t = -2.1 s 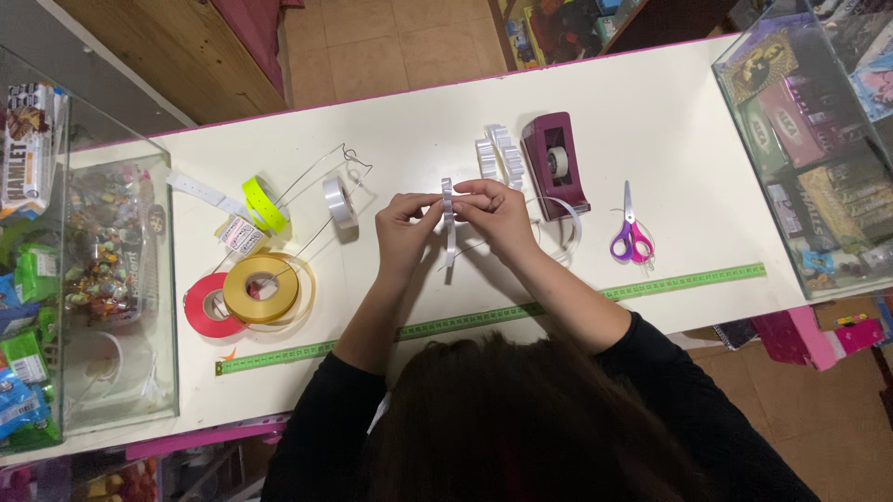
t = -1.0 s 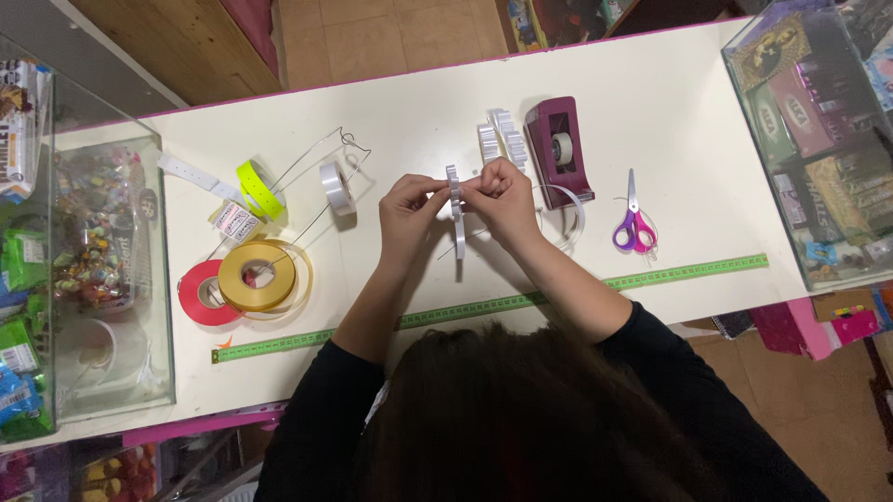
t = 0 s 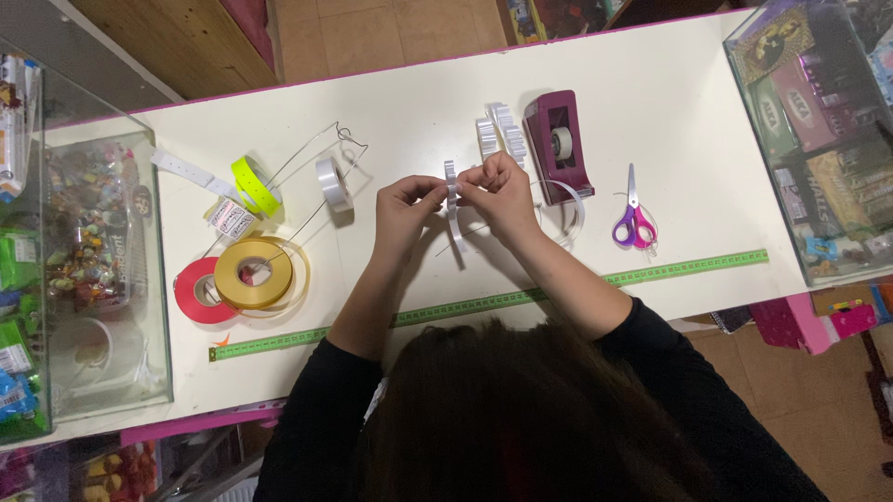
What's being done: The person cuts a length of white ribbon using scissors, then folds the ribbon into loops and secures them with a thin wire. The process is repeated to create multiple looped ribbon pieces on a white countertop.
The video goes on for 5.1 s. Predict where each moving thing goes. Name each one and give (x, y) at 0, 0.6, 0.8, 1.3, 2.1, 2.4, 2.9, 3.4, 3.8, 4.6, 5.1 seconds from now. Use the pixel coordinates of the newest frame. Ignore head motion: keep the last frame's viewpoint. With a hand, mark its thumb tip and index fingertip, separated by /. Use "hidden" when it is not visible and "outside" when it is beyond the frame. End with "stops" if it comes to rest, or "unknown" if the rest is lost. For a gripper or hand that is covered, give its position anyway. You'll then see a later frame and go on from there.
right hand: (454, 184)/(486, 176) (455, 186)/(489, 174) (456, 185)/(489, 173) (452, 190)/(452, 177) (454, 189)/(446, 177) (451, 193)/(438, 182) (449, 187)/(434, 183) (449, 187)/(451, 180) stops

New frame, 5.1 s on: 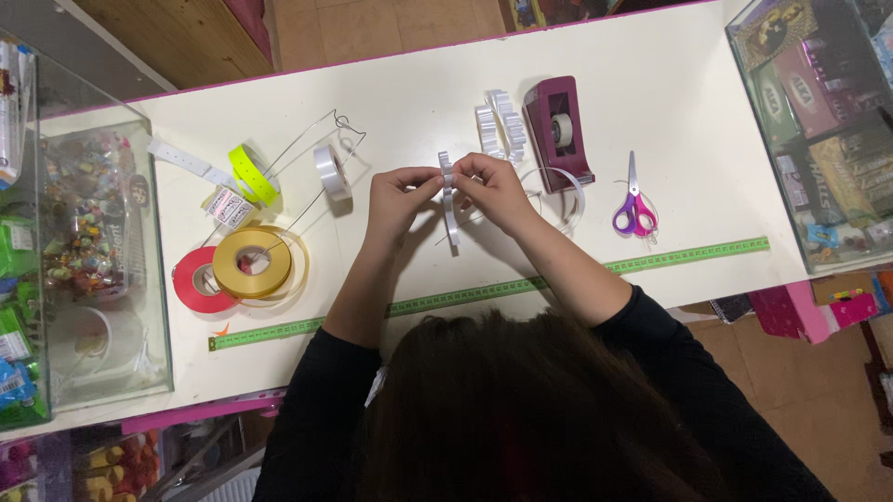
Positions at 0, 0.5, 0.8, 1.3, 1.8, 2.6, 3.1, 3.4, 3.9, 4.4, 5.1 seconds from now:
white looped ribbon strip: (448, 194) (447, 196) (448, 189) (458, 194) (461, 190) (556, 187) (569, 185) (562, 190) (528, 203) (435, 176) (447, 201)
thin white ribbon ring: (554, 197) (548, 201) (544, 204) (524, 229) (455, 210) stops
left hand: (451, 180)/(445, 168) (450, 184)/(444, 174) (449, 178)/(445, 171) (457, 185)/(453, 174) (456, 186)/(452, 173) (550, 174)/(548, 167) (561, 171)/(560, 164) (557, 174)/(555, 169) (528, 196)/(521, 185) (425, 169)/(425, 170) (445, 193)/(442, 187)
right hand: (450, 177)/(449, 176) (507, 184)/(510, 174) (568, 198)/(564, 183) (523, 214)/(523, 208) (586, 194)/(584, 189) (596, 192)/(591, 192) (594, 193)/(594, 196) (593, 200)/(590, 200) (547, 206)/(548, 206) (484, 186)/(482, 180) (460, 193)/(460, 195)

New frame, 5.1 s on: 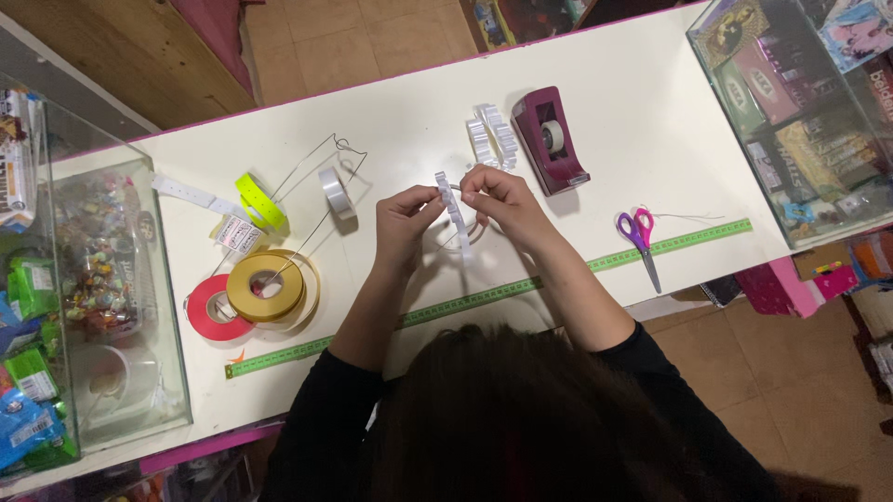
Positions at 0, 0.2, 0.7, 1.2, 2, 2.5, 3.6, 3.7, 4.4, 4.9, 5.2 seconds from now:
right hand: (464, 198)/(464, 200) (462, 201)/(464, 203) (464, 204)/(467, 201) (473, 208)/(478, 210) (463, 204)/(470, 205) (463, 202)/(469, 200) (458, 195)/(472, 175) (455, 195)/(472, 175) (458, 204)/(471, 182) (465, 193)/(492, 179) (460, 199)/(489, 183)

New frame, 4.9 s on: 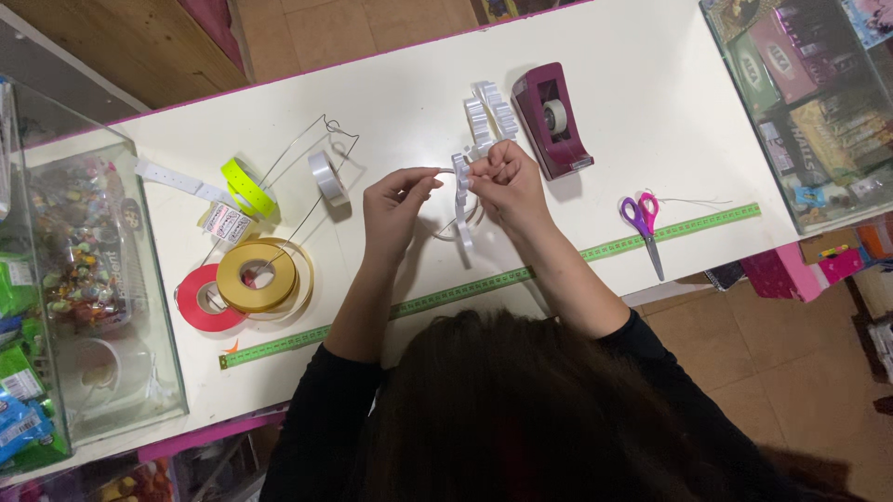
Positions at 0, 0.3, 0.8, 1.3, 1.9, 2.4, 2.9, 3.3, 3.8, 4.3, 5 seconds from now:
white looped ribbon strip: (462, 192) (456, 197) (455, 199) (452, 199) (449, 201) (448, 200) (457, 195) (471, 192) (474, 197) (464, 188) (471, 141)
pink and purple scissors: (646, 231) (646, 231) (646, 231) (646, 231) (646, 231) (646, 231) (646, 231) (646, 231) (646, 231) (663, 240) (607, 224)
left hand: (436, 178)/(437, 167) (449, 183)/(447, 173) (451, 189)/(445, 184) (447, 189)/(445, 181) (442, 188)/(446, 181) (444, 191)/(447, 185) (450, 190)/(453, 179) (470, 220)/(453, 195) (469, 222)/(475, 202) (467, 217)/(466, 177) (473, 175)/(468, 123)
right hand: (463, 178)/(492, 163) (459, 185)/(489, 167) (455, 187)/(488, 170) (453, 186)/(487, 174) (452, 185)/(489, 177) (454, 177)/(472, 167) (460, 187)/(473, 167) (477, 178)/(489, 161) (484, 174)/(500, 164) (674, 231)/(641, 207) (629, 233)/(612, 196)

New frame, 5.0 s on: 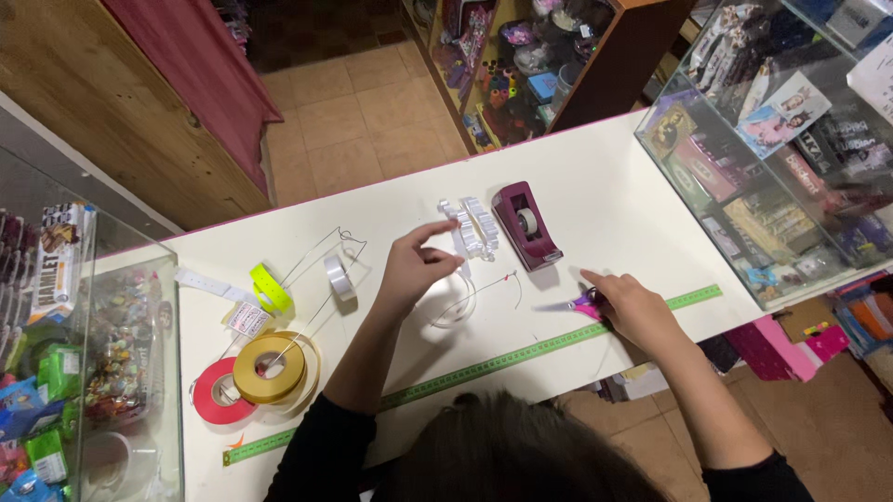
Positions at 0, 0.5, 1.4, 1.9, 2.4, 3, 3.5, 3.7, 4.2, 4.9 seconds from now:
white looped ribbon strip: (456, 238) (454, 221) (441, 218) (441, 221) (438, 224) (437, 223) (428, 212) (435, 214) (442, 215) (445, 215)
pink and purple scissors: (582, 304) (490, 292) (477, 294) (478, 296) (477, 299) (477, 299) (474, 299) (476, 297) stops
left hand: (459, 265)/(454, 225) (459, 249)/(451, 210) (449, 246)/(438, 210) (446, 243)/(437, 212) (441, 237)/(434, 213) (441, 237)/(434, 213) (429, 231)/(424, 207) (437, 233)/(432, 210) (446, 237)/(439, 214) (450, 238)/(443, 215)
right hand: (604, 312)/(584, 280) (496, 308)/(487, 293) (474, 309)/(473, 295) (476, 311)/(473, 296) (473, 314)/(471, 302) (473, 314)/(471, 304) (471, 315)/(469, 304) (473, 310)/(470, 303) stops

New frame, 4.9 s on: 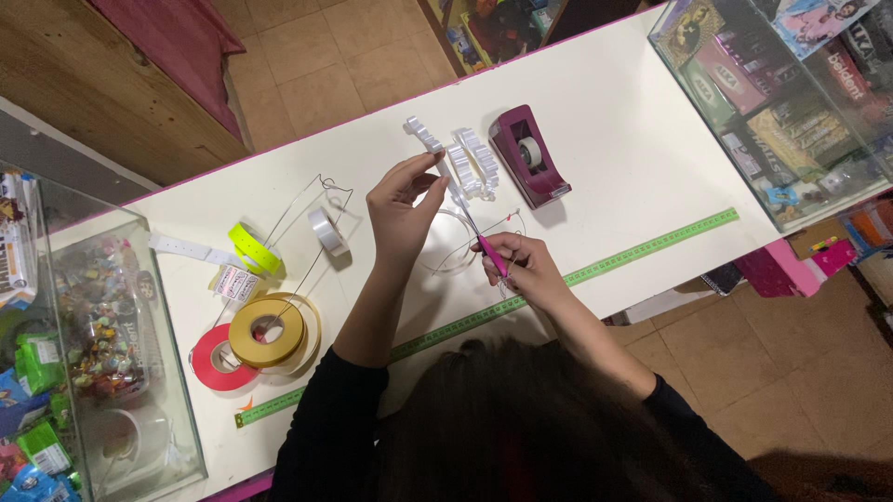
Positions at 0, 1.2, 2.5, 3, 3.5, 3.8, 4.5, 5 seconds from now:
white looped ribbon strip: (437, 153) (439, 157) (458, 162) (458, 162) (463, 165) (464, 171) stops
left hand: (445, 180)/(435, 154) (448, 181)/(439, 154) (447, 190)/(457, 167) (449, 192)/(457, 166) (458, 193)/(466, 169) (455, 186)/(461, 164) (434, 170)/(466, 163) (423, 172)/(465, 167)

